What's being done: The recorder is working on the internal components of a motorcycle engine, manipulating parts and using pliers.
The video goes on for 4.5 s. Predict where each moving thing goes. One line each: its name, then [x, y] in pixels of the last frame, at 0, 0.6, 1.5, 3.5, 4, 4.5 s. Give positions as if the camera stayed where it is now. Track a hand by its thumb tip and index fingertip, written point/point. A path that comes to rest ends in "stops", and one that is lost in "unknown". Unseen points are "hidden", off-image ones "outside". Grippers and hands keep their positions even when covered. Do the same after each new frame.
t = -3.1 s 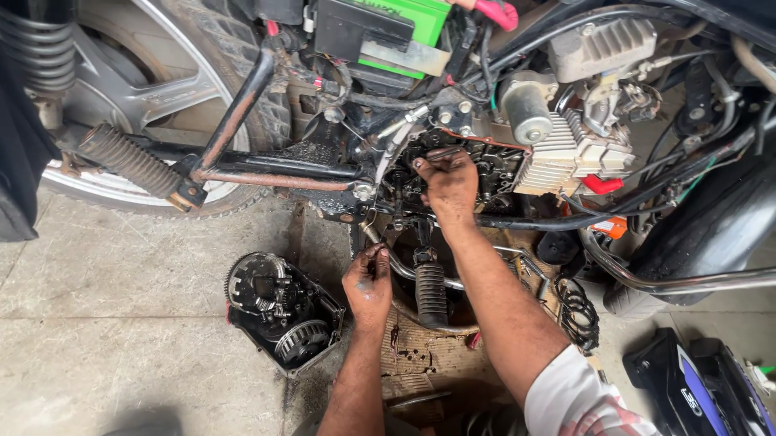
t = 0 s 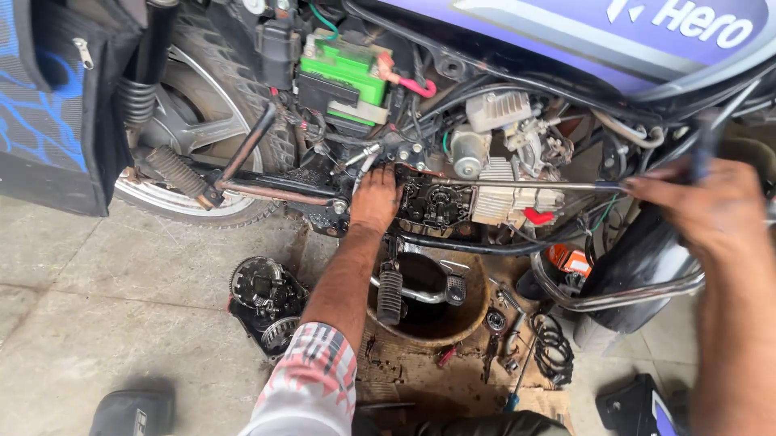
long T-handle socket wrench: [570, 185] [540, 173] [517, 169] hidden hidden hidden
left hand: [402, 183]/[387, 163] [403, 187]/[389, 164] [403, 187]/[387, 165] [372, 178]/[363, 179] [370, 222]/[364, 228] [368, 209]/[358, 216]
right hand: [640, 181]/[654, 185] [596, 165]/[608, 163] [600, 128]/[628, 126] unknown

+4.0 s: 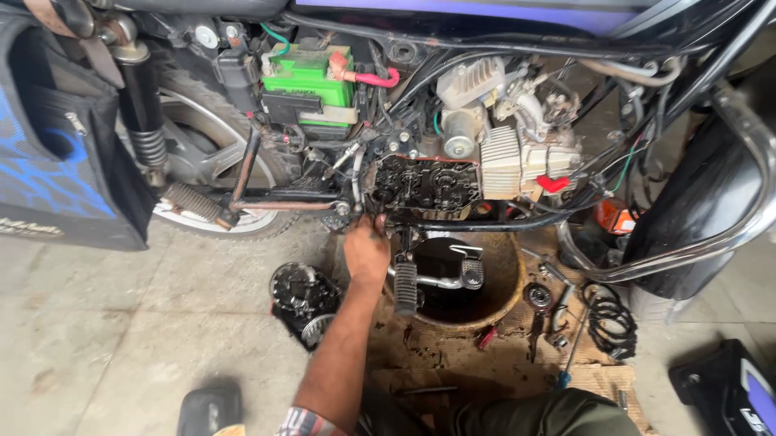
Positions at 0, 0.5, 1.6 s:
left hand: [379, 215]/[375, 221] [378, 201]/[370, 210] [362, 188]/[367, 190]

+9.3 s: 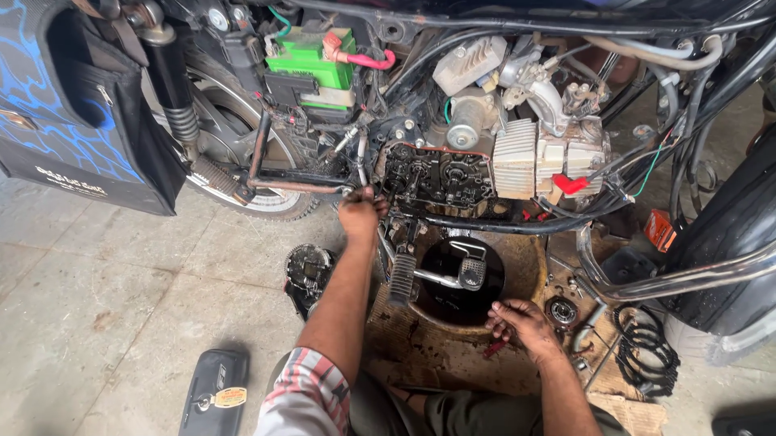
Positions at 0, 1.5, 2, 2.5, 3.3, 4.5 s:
left hand: [367, 193]/[373, 191] [383, 201]/[378, 194] [375, 203]/[368, 199] [378, 212]/[374, 213] [386, 201]/[380, 194] [376, 211]/[374, 203]

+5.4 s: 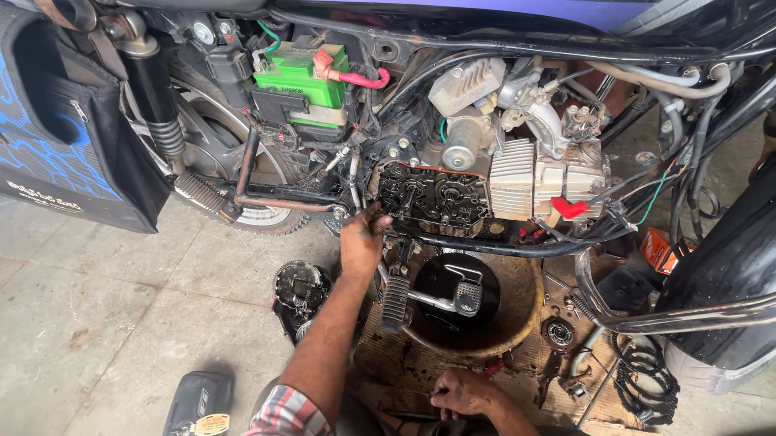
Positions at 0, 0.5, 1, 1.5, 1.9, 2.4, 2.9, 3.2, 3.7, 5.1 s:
left hand: [390, 216]/[378, 204] [359, 209]/[364, 204] [367, 224]/[366, 214] [375, 209]/[374, 206] [381, 224]/[379, 204] [378, 218]/[378, 203] [369, 213]/[373, 208] [370, 215]/[373, 212] [368, 230]/[367, 223] [364, 222]/[373, 214]
right hand: [434, 399]/[440, 405] [435, 401]/[442, 407] [435, 401]/[442, 407] [435, 401]/[443, 407] [431, 405]/[438, 412] [405, 189]/[413, 183] [403, 180]/[413, 184] stops

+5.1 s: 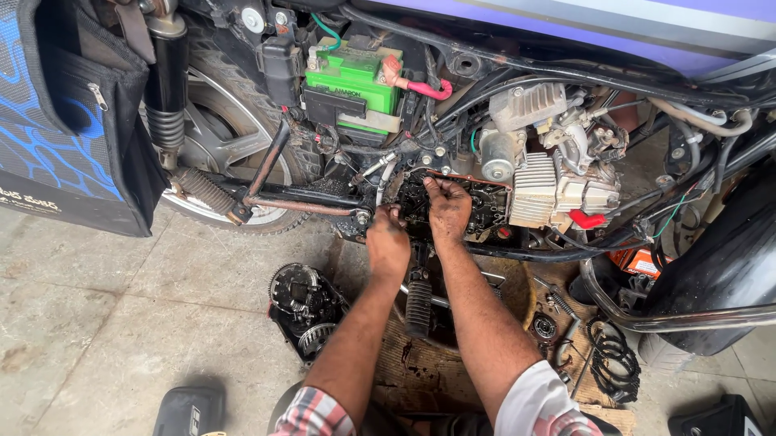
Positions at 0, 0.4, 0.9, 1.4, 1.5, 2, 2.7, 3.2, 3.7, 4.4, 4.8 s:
left hand: [384, 219]/[391, 211] [397, 231]/[392, 221] [392, 214]/[406, 213] [401, 206]/[409, 201] [412, 207]/[406, 196] [400, 226]/[395, 220] [396, 225]/[400, 211] [390, 235]/[398, 215] [400, 216]/[400, 206] [384, 233]/[388, 221] [394, 216]/[402, 216]

